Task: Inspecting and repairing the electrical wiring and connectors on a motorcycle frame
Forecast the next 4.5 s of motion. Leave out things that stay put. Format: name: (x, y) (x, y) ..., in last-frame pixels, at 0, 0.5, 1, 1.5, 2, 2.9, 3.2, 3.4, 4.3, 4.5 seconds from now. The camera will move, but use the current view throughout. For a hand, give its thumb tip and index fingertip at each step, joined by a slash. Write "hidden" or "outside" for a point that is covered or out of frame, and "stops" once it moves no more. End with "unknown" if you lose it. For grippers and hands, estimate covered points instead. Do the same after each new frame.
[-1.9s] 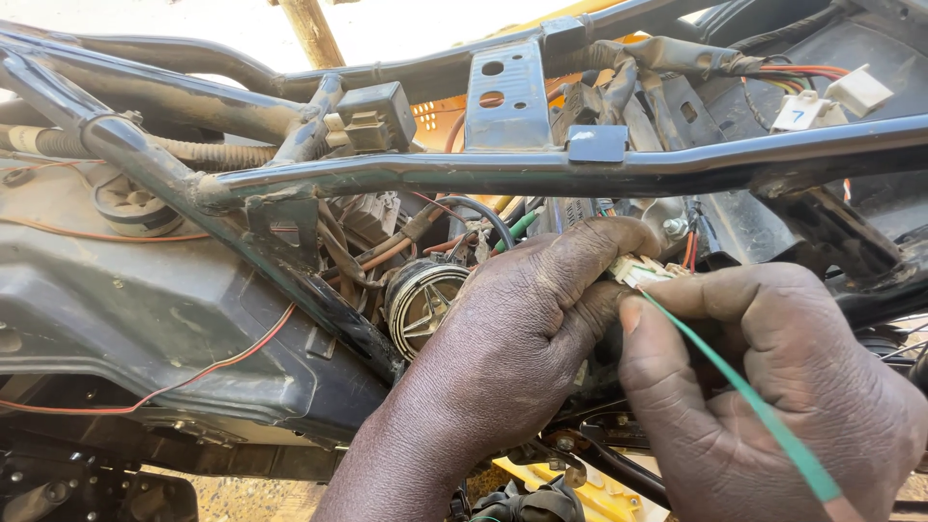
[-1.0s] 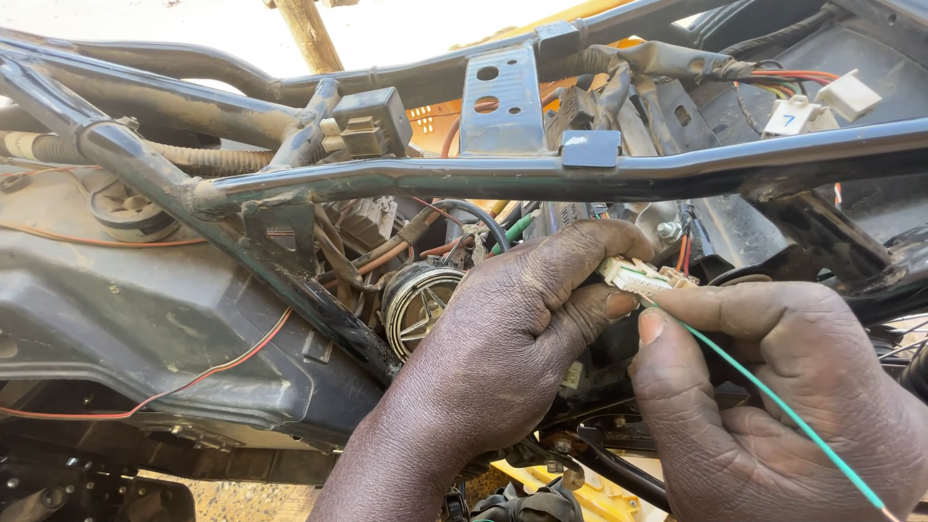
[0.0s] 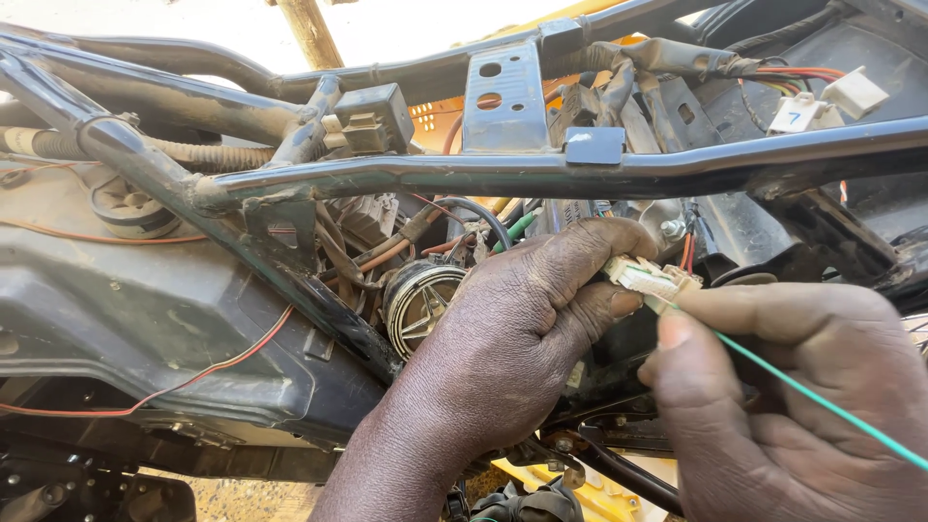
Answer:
green wire with stripped ends: (805, 391) (787, 382) (760, 385) (797, 388) (798, 393) (794, 380) (788, 382) (779, 402) (791, 369) (774, 399)
right hand: (675, 322)/(691, 290) (658, 308)/(635, 292) (656, 310)/(675, 269) (672, 320)/(694, 298) (667, 318)/(689, 305) (666, 302)/(680, 287) (664, 300)/(685, 300) (656, 313)/(687, 257) (658, 288)/(674, 305) (634, 308)/(638, 295)

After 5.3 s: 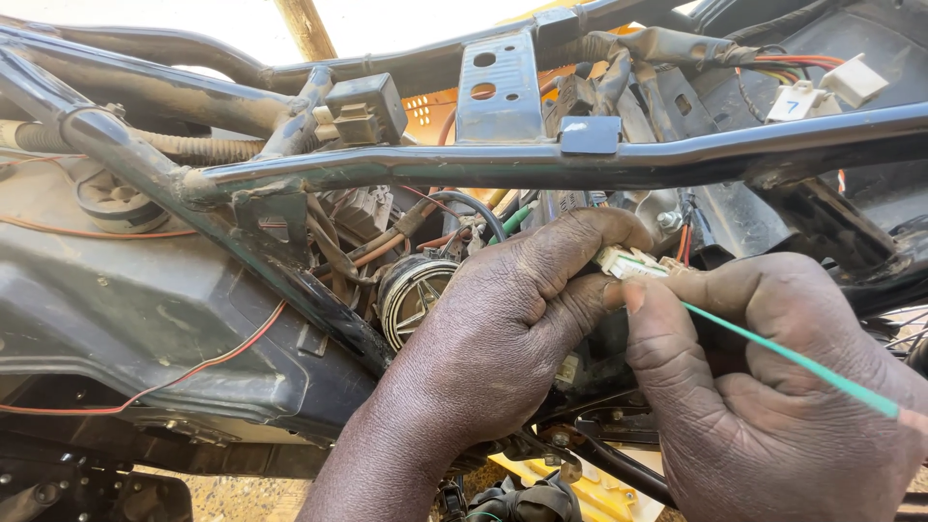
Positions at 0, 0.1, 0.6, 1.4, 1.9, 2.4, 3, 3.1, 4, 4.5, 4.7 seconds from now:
green wire with stripped ends: (789, 354) (736, 393) (744, 396) (799, 382) (795, 381) (788, 365) (785, 359) (789, 353) (764, 389) (768, 401) (774, 386)
right hand: (621, 287)/(606, 378) (624, 295)/(656, 294) (638, 307)/(684, 263) (666, 322)/(640, 284) (639, 315)/(584, 284) (651, 294)/(661, 309) (657, 279)/(672, 278) (646, 282)/(670, 289) (660, 286)/(673, 262) (639, 285)/(680, 250) (661, 282)/(673, 258)

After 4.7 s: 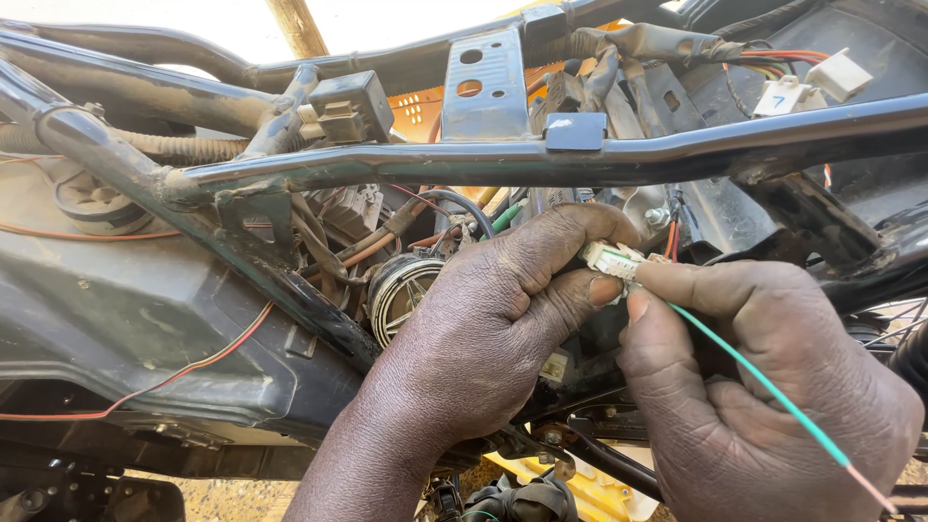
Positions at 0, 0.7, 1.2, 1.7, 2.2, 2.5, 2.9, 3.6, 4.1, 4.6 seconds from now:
green wire with stripped ends: (766, 384) (780, 382) (803, 366) (803, 393) (803, 389) (795, 396) (795, 395) (799, 390) (793, 390) (788, 379)
right hand: (653, 281)/(664, 257) (641, 301)/(611, 266) (681, 321)/(671, 308) (678, 325)/(648, 325) (671, 319)/(646, 321) (662, 327)/(632, 353) (663, 324)/(641, 335) (660, 306)/(665, 322) (651, 308)/(626, 277) (657, 287)/(666, 269)

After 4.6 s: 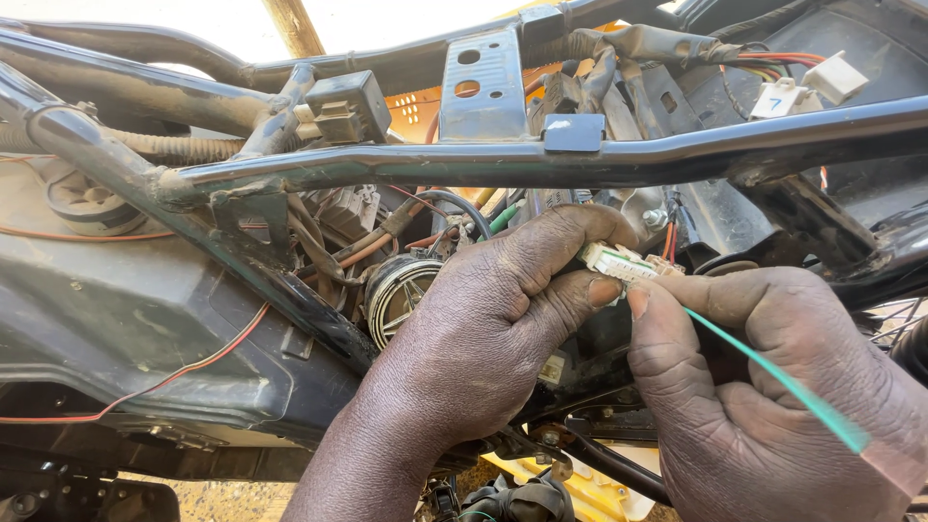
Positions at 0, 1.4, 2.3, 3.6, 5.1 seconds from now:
green wire with stripped ends: (783, 378) (777, 375) (783, 356) (801, 388) (789, 358)
right hand: (654, 287)/(662, 269) (635, 276)/(664, 291) (647, 274)/(666, 293) (679, 324)/(666, 278) (651, 273)/(666, 286)

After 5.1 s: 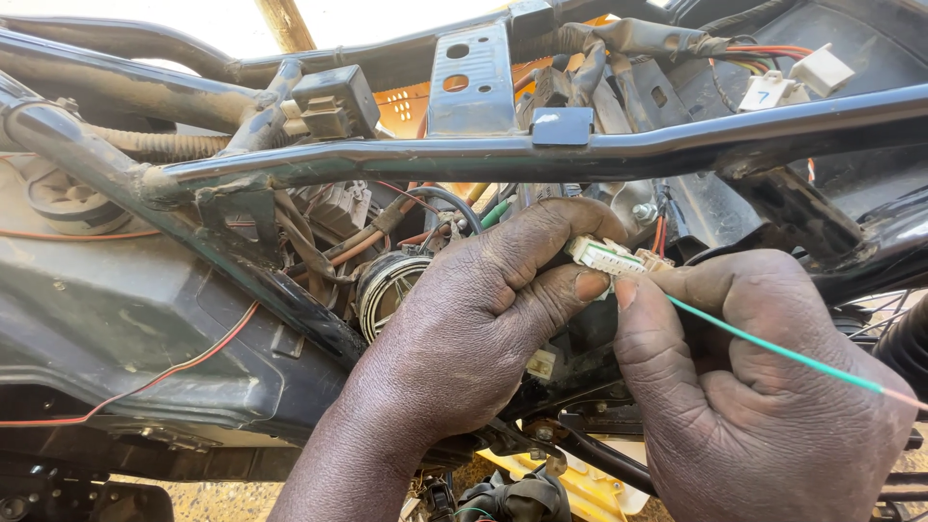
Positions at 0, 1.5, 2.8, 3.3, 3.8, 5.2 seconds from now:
green wire with stripped ends: (779, 351) (768, 349) (775, 348) (787, 356) (789, 350) (777, 377)
right hand: (642, 268)/(657, 281) (634, 261)/(657, 298) (646, 269)/(655, 262) (641, 287)/(617, 283) (646, 265)/(657, 261) (667, 275)/(666, 246)

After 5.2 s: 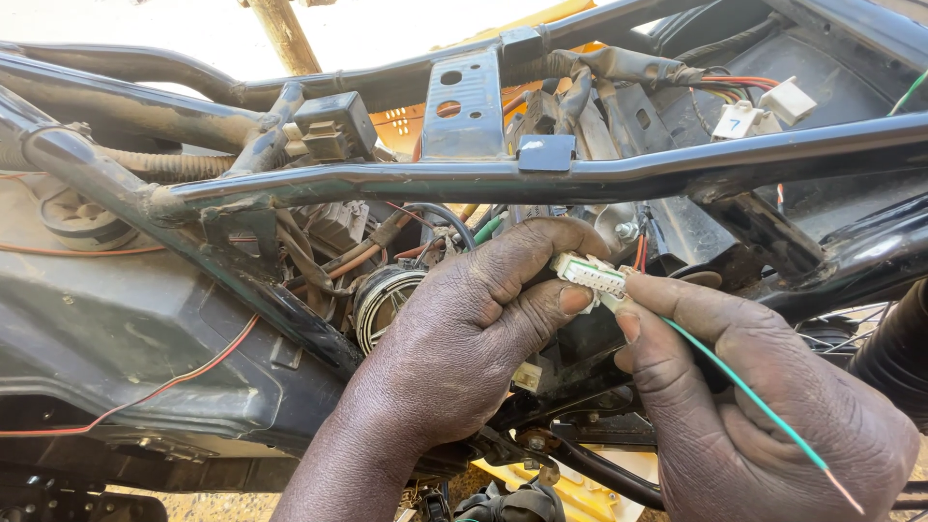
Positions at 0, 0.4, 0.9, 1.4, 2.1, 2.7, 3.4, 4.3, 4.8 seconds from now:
green wire with stripped ends: (745, 389) (739, 370) (737, 390) (750, 379) (718, 384) (750, 377) (752, 371) (872, 364) (865, 391)
white multi-pin connector with green stripe: (592, 276) (590, 274) (592, 275) (592, 273) (590, 272) (590, 271) (593, 271) (596, 274) (476, 261)
left hand: (581, 290)/(603, 258) (582, 288)/(606, 254) (583, 290)/(606, 258) (581, 288)/(606, 254) (579, 286)/(603, 254) (585, 288)/(605, 254) (584, 288)/(606, 254) (587, 295)/(615, 254) (506, 273)/(482, 215)
right hand: (645, 292)/(644, 264) (619, 279)/(637, 271) (640, 297)/(640, 277) (621, 293)/(651, 252) (614, 301)/(644, 260) (634, 292)/(641, 260) (633, 293)/(631, 277) (750, 279)/(745, 322) (786, 311)/(762, 370)

